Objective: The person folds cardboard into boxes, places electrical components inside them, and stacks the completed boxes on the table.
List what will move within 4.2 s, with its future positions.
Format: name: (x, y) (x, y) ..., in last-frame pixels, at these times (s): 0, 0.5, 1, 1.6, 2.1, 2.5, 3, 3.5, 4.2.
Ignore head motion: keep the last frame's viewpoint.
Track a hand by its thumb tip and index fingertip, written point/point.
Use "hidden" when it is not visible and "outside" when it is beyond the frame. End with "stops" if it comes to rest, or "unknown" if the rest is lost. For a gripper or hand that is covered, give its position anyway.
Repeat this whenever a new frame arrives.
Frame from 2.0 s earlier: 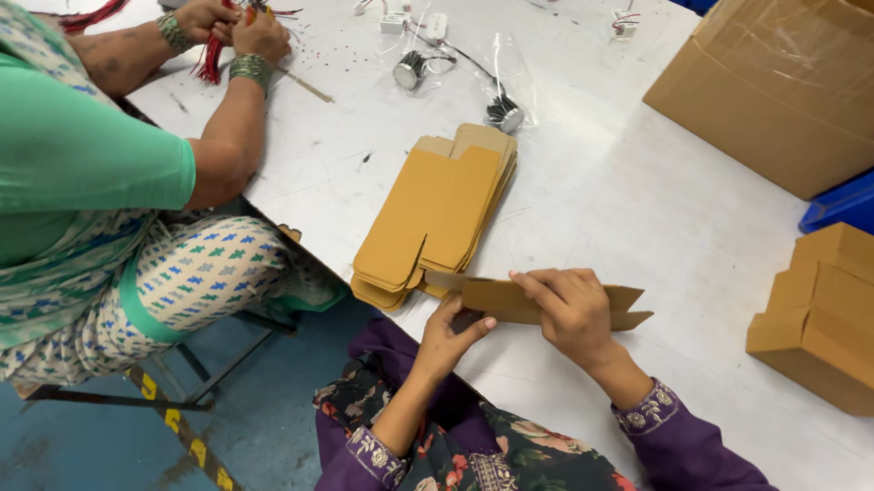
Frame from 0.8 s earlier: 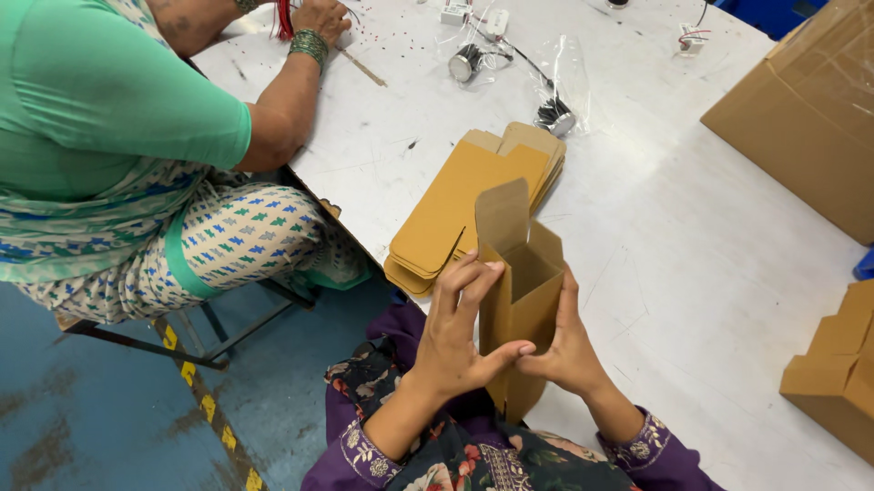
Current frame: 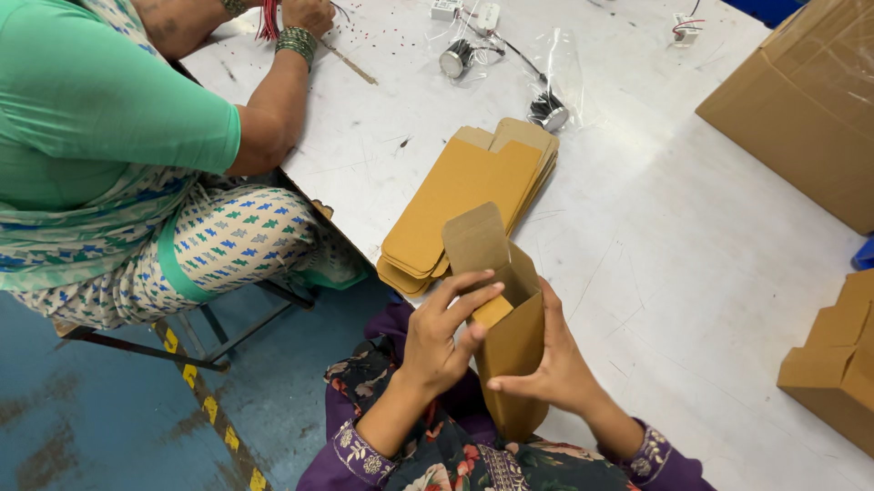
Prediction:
small brown cardboard box: (511, 334) (507, 352) (472, 353) (475, 384) (503, 383) (515, 371) (508, 368) (512, 372) (504, 373)
left hand: (487, 325)/(498, 286) (470, 326)/(488, 292) (466, 330)/(445, 261) (435, 379)/(455, 345) (496, 382)/(492, 340) (521, 364)/(494, 289) (536, 358)/(481, 269) (516, 368)/(510, 309) (500, 343)/(501, 323)
right hand: (492, 382)/(536, 275) (510, 350)/(520, 290) (488, 366)/(502, 328) (497, 386)/(498, 355) (531, 377)/(554, 320) (558, 376)/(537, 308) (538, 325)/(517, 323) (543, 363)/(517, 314) (538, 347)/(512, 327)

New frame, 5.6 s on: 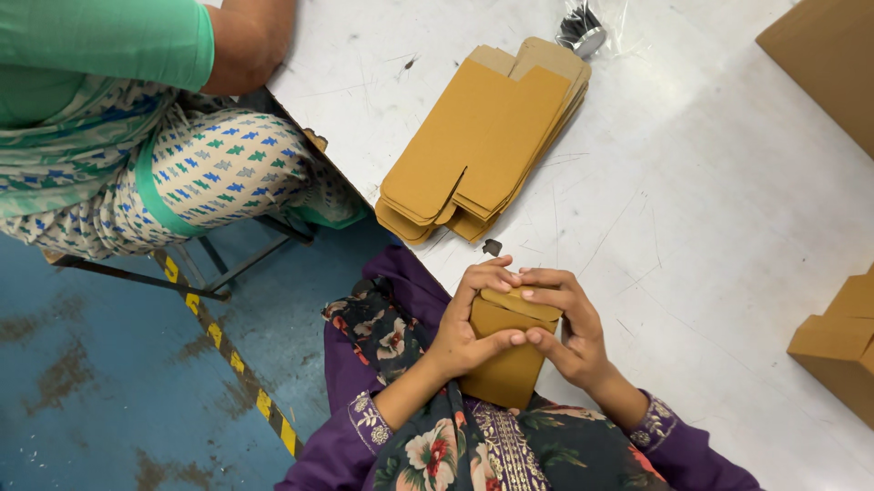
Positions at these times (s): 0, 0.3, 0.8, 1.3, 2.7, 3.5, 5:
small brown cardboard box: (509, 344) (513, 346) (518, 344) (514, 344) (524, 358) (514, 350) (518, 341)
left hand: (525, 335)/(508, 285) (525, 336)/(506, 287) (508, 305)/(511, 284) (496, 303)/(508, 291) (529, 338)/(522, 317) (499, 302)/(515, 291) (505, 333)/(495, 304)
right hand: (528, 330)/(526, 295) (531, 326)/(537, 293) (545, 311)/(537, 295) (545, 309)/(533, 298) (530, 348)/(538, 319) (539, 322)/(534, 300) (549, 326)/(548, 307)

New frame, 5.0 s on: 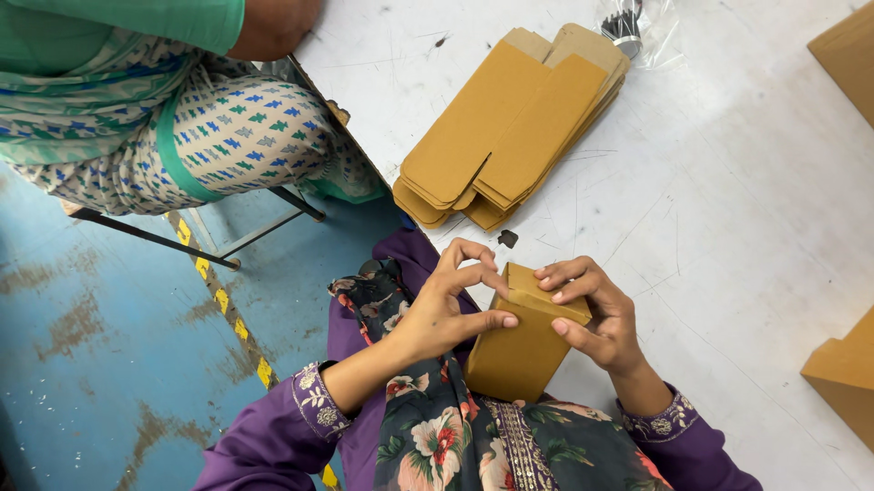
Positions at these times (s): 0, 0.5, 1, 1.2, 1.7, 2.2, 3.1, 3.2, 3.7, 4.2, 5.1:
small brown cardboard box: (524, 334) (520, 333) (512, 338) (509, 338) (513, 338) (511, 346) (518, 335) (515, 334) (524, 336) (542, 339) (546, 345)
left hand: (512, 325)/(504, 296) (503, 293)/(494, 264) (491, 290)/(496, 276) (497, 296)/(493, 274) (502, 295)/(498, 277) (516, 334)/(503, 292) (508, 332)/(498, 287) (510, 327)/(503, 286) (527, 351)/(494, 275) (547, 372)/(515, 274) (551, 375)/(516, 282)
right hand: (557, 322)/(557, 302) (548, 318)/(549, 300) (542, 315)/(537, 295) (537, 314)/(533, 296) (546, 311)/(542, 295) (528, 324)/(528, 299) (538, 319)/(531, 280) (536, 318)/(523, 277) (521, 298)/(510, 273) (543, 310)/(538, 299) (545, 319)/(541, 300)

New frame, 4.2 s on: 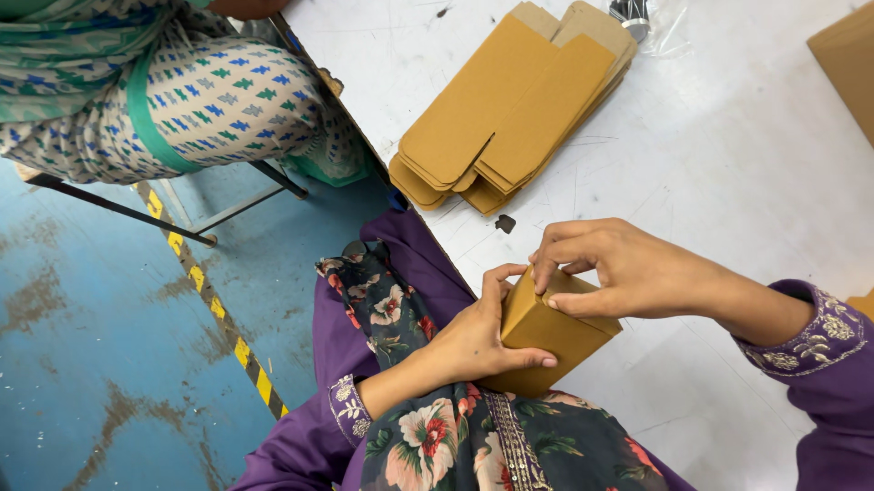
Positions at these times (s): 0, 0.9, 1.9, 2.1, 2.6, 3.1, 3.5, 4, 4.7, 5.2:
small brown cardboard box: (549, 333) (552, 338) (538, 336) (546, 324) (540, 328) (535, 329) (530, 331) (527, 332) (518, 345) (519, 340)
left hand: (551, 365)/(521, 265) (555, 369)/(520, 273) (550, 359)/(511, 270) (547, 358)/(507, 262) (546, 360)/(501, 263) (533, 347)/(526, 293) (530, 343)/(521, 301) (521, 317)/(495, 281) (515, 306)/(521, 294) (518, 346)/(520, 301)
right hand: (556, 304)/(549, 292) (555, 313)/(552, 293) (534, 334)/(537, 311) (555, 328)/(573, 294) (537, 335)/(551, 305) (539, 336)/(556, 303) (536, 337)/(551, 302) (533, 335)/(541, 299) (528, 337)/(531, 304) (530, 336)/(528, 312)

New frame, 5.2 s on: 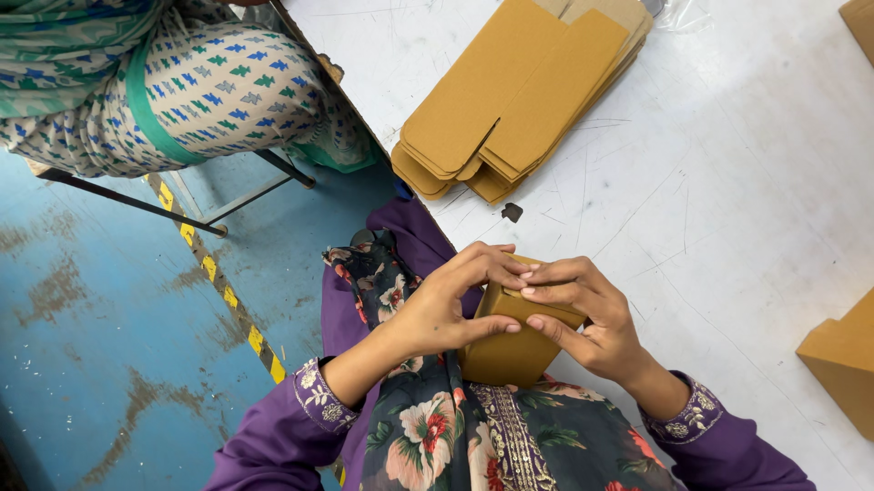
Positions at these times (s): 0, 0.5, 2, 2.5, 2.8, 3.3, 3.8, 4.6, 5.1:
small brown cardboard box: (519, 325) (522, 311) (494, 217) (570, 241) (591, 236) (558, 249) (582, 250) (546, 259) (545, 259)
bagged black LED light with cable and white driver: (651, 4) (651, 4) (651, 4) (651, 4) (651, 4) (651, 4) (651, 4) outside (720, 176)
left hand: (517, 331)/(519, 286) (508, 324)/(505, 279) (421, 203)/(400, 168) (503, 254)/(492, 226) (564, 333)/(549, 247) (562, 286)/(526, 189) (547, 304)/(533, 187) (528, 313)/(515, 217) (527, 311)/(514, 218)
right hand: (531, 320)/(528, 296) (556, 321)/(573, 273) (526, 311)/(584, 205) (648, 259)/(700, 192) (669, 245)/(688, 224) (554, 327)/(567, 264) (599, 224)/(599, 162) outside (686, 179)/(748, 125)

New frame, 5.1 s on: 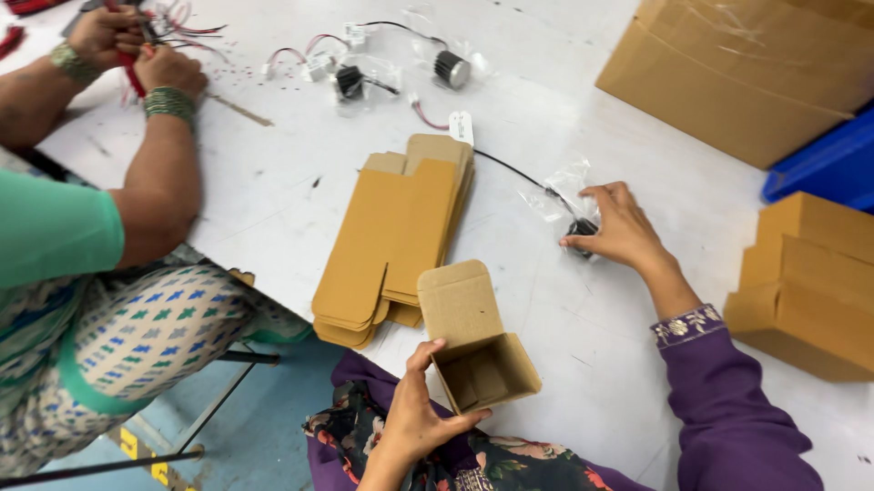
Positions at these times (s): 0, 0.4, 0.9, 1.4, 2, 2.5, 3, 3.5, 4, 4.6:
small brown cardboard box: (478, 363) (485, 360) (496, 316) (490, 316) (498, 317) (498, 315) (488, 327) (477, 324) (494, 326) (498, 327)
bagged black LED light with cable and white driver: (582, 236) (601, 259) (611, 259) (496, 332) (502, 329) (500, 320) (485, 364) (480, 349) (496, 341) (495, 342)
left hand: (484, 416)/(437, 339) (490, 416)/(443, 338) (505, 365)/(450, 305) (515, 358)/(456, 300) (510, 361)/(458, 307) (504, 361)/(449, 302) (499, 369)/(451, 303) (496, 372)/(443, 298) (498, 390)/(449, 304) (478, 330)/(464, 291)
right hand: (561, 245)/(582, 191) (563, 228)/(575, 205) (715, 214)/(696, 215) (521, 342)/(529, 325) (586, 354)/(584, 327) (523, 415)/(515, 380) (542, 348)/(525, 323) (515, 347)/(508, 340) (606, 307)/(586, 299) (500, 336)/(493, 301)

